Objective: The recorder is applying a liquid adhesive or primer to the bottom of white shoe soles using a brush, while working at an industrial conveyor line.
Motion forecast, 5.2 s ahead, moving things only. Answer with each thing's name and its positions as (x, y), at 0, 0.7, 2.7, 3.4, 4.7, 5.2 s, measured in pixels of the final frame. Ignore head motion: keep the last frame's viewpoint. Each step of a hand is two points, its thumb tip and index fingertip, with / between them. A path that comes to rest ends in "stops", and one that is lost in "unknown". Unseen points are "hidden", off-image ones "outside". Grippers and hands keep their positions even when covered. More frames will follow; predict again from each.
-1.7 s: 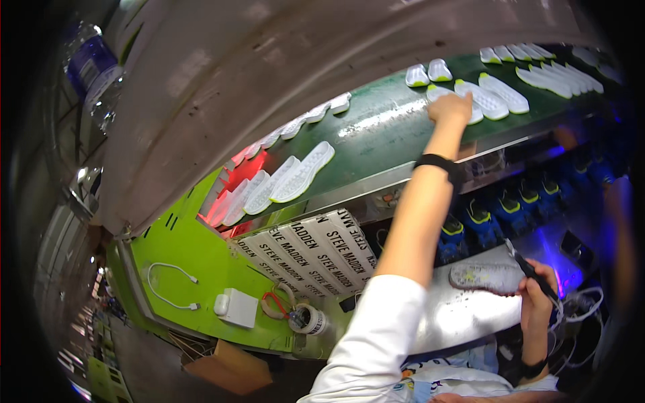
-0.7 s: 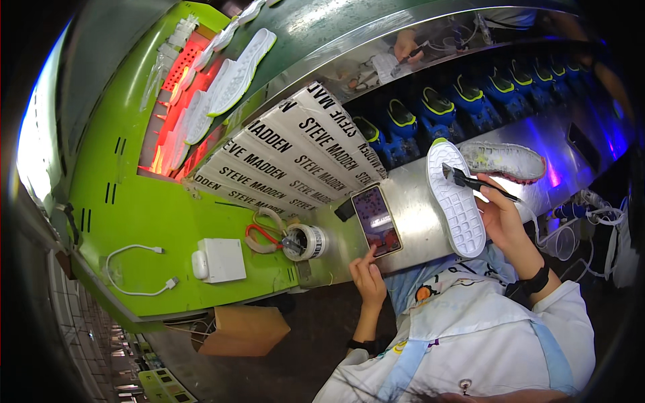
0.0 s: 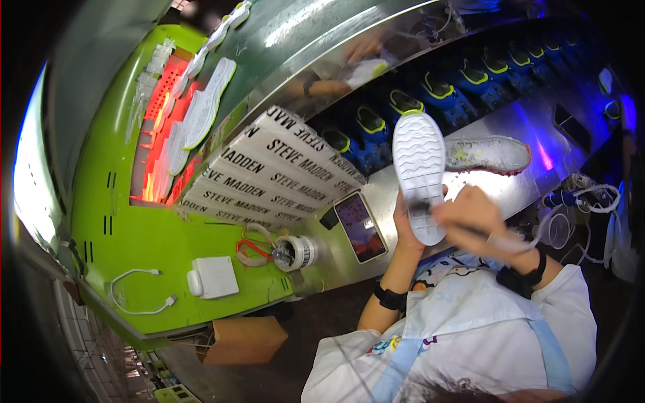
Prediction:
black glue brush with feed tube: (448, 218) (480, 238) (540, 172) (551, 154) (482, 234) (456, 222)
white sole with lime trim: (420, 177) (431, 221) (424, 128) (209, 89) stops
white sole with lime trim: outside outside outside outside (439, 213) (434, 168)
left hand: (401, 189)/(429, 177) (432, 186)/(445, 207) (397, 120)/(432, 103) outside (454, 176)/(464, 190) (417, 170)/(447, 150)
right hand: (450, 231)/(441, 221) (481, 248)/(467, 247) (562, 171)/(540, 174) (557, 166)/(554, 147) (487, 243)/(474, 240) (460, 214)/(454, 203)

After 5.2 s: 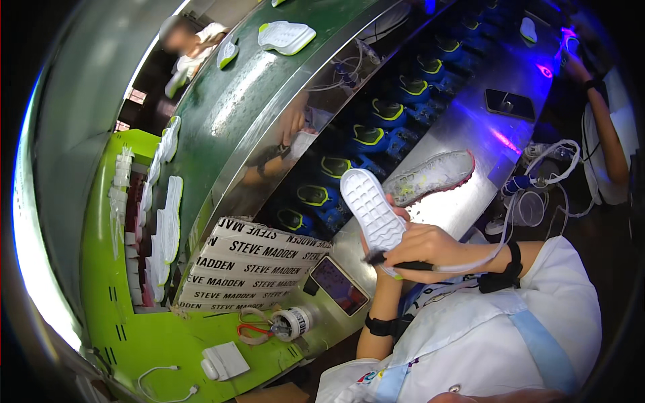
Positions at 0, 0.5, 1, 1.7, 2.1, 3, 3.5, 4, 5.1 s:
black glue brush with feed tube: (401, 264) (427, 238) (428, 251) (422, 191) (402, 215) (455, 176) (462, 158) (415, 236) (416, 227)
white sole with lime trim: (376, 219) (365, 210) (411, 208) (372, 219) (378, 217) (180, 208) (164, 220) stops
white sole with lime trim: (286, 37) (286, 37) (286, 37) (286, 37) (286, 37) (286, 37) (247, 64) (390, 222) (382, 214)
left hand: (360, 227)/(381, 199) (344, 216)/(369, 185) (396, 198)/(420, 197) (362, 214)/(388, 201) (358, 218)/(382, 189) (214, 211)/(220, 180) (244, 78)/(239, 81) (368, 237)/(387, 218) (355, 217)/(373, 189)
right hand: (403, 257)/(393, 250) (408, 256)/(404, 262) (427, 262)/(423, 263) (435, 183)/(426, 191) (398, 194)/(390, 214) (480, 159)/(458, 168) (468, 165)/(457, 150) (412, 244)/(403, 235) (425, 243)/(411, 234)

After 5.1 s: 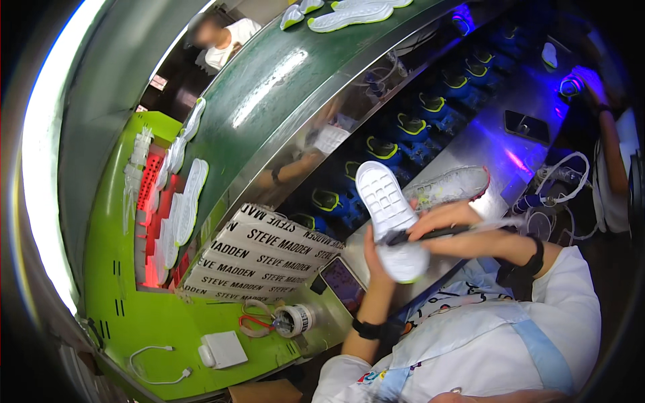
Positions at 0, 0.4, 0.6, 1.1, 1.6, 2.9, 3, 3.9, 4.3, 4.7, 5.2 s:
black glue brush with feed tube: (421, 235) (410, 235) (411, 243) (437, 263) (475, 225) (403, 232) (401, 260) (437, 270) (407, 250) (420, 250) (436, 258)
white sole with lime trim: (391, 221) (377, 223) (376, 220) (420, 219) (408, 234) (184, 213) stops
white sole with lime trim: (350, 17) (350, 17) (350, 17) (350, 17) (350, 17) (379, 247) (378, 245) (392, 262) (384, 229) (371, 218) (414, 226)
left hand: (364, 224)/(383, 198) (362, 232)/(379, 201) (356, 224)/(380, 196) (402, 212)/(428, 212) (406, 218)/(417, 222) (358, 256)/(385, 240) (355, 254)/(378, 239) (393, 228)/(408, 243) (367, 236)/(384, 209) (353, 224)/(375, 195) (409, 212)/(423, 218)
right hand: (429, 249)/(417, 240) (405, 264)/(397, 256) (405, 261)/(400, 264) (432, 273)/(430, 273) (466, 230)/(464, 234) (404, 253)/(397, 244) (399, 269)/(392, 259) (436, 275)/(423, 277) (406, 262)/(399, 256) (408, 267)/(405, 270) (427, 267)/(426, 266)

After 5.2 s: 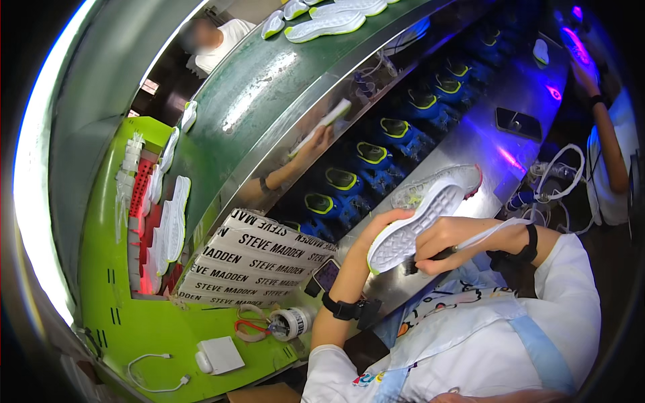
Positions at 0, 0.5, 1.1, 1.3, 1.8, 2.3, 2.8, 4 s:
black glue brush with feed tube: (437, 257) (460, 211) (476, 178) (477, 184) (400, 240) (406, 273) (424, 242) (446, 246)
white sole with lime trim: (414, 225) (273, 194) (170, 223) stops
white sole with lime trim: (324, 26) (324, 26) (298, 33) (311, 139) (371, 236) (395, 228) (389, 218) (413, 226)
left hand: (408, 210)/(423, 215) (285, 191)/(308, 166) (293, 34)/(285, 41) (303, 152)/(299, 127) (354, 250)/(372, 233) (373, 223)/(393, 219) (367, 221)/(394, 197) (411, 209)/(427, 212)
right hand: (428, 267)/(427, 266) (475, 200)/(462, 214) (484, 188)/(481, 173) (477, 201)/(471, 185) (394, 266)/(386, 257) (410, 280)/(395, 280) (427, 245)/(417, 235) (442, 256)/(439, 258)

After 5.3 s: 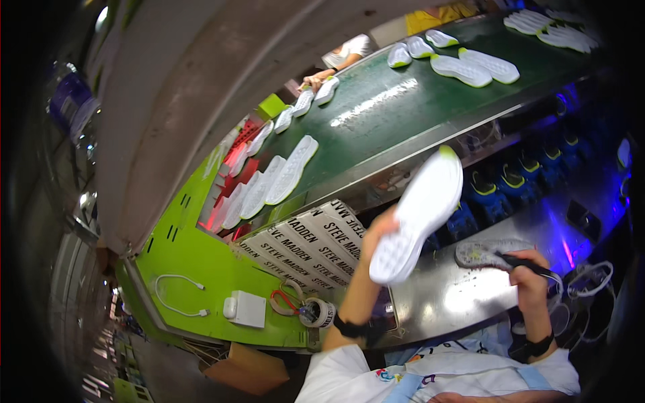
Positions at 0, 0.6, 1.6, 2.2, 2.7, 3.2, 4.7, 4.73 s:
black glue brush with feed tube: (519, 263) (434, 310) (458, 283) (471, 293) (498, 293) (497, 236) (538, 251) (541, 249)
white sole with lime trim: (416, 215) (416, 257) (448, 259) (456, 248) (472, 273) (454, 261) (281, 168) (281, 168)
white sole with lime trim: (461, 70) (461, 70) (461, 70) (461, 70) (461, 70) (461, 70) (411, 70) (424, 69)
left hand: (400, 220)/(416, 201) (396, 262)/(420, 252) (430, 259)/(453, 240) (435, 247)/(467, 240) (473, 261)/(476, 270) (439, 259)/(469, 245) (421, 71)/(410, 74) (416, 72)/(407, 73)
right hand: (513, 271)/(510, 258) (432, 315)/(423, 306) (453, 296)/(449, 284) (459, 300)/(454, 300) (489, 302)/(485, 299) (513, 222)/(494, 234) (541, 261)/(538, 240) (543, 261)/(540, 241)

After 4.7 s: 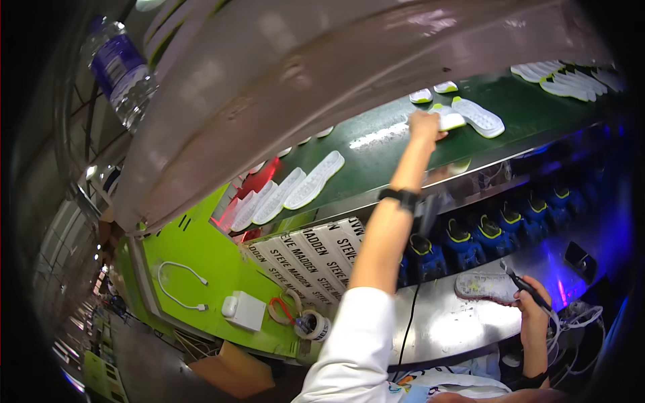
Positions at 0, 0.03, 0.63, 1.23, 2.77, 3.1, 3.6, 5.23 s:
black glue brush with feed tube: (524, 285) (527, 284) (451, 319) (454, 325) (471, 321) (510, 315) (515, 270) (474, 322)
white sole with lime trim: (446, 118) (457, 120) (447, 293) (470, 291) (482, 284) (470, 296) (358, 164) (358, 164)
white sole with lime trim: (479, 117) (479, 117) (479, 117) (479, 117) (479, 117) (479, 117) (479, 117) (467, 307)
left hand: (454, 120)/(444, 120) (450, 120)/(443, 119) (424, 298)/(445, 292) (456, 284)/(469, 288) (473, 278)/(488, 287) (475, 289)/(479, 299) (457, 144)/(463, 153) (468, 298)/(470, 311)
right hand: (525, 293)/(526, 276) (527, 295)/(528, 277) (450, 322)/(449, 310) (452, 330)/(443, 321) (468, 328)/(467, 327) (502, 314)/(497, 316) (526, 275)/(522, 268) (470, 329)/(461, 327)

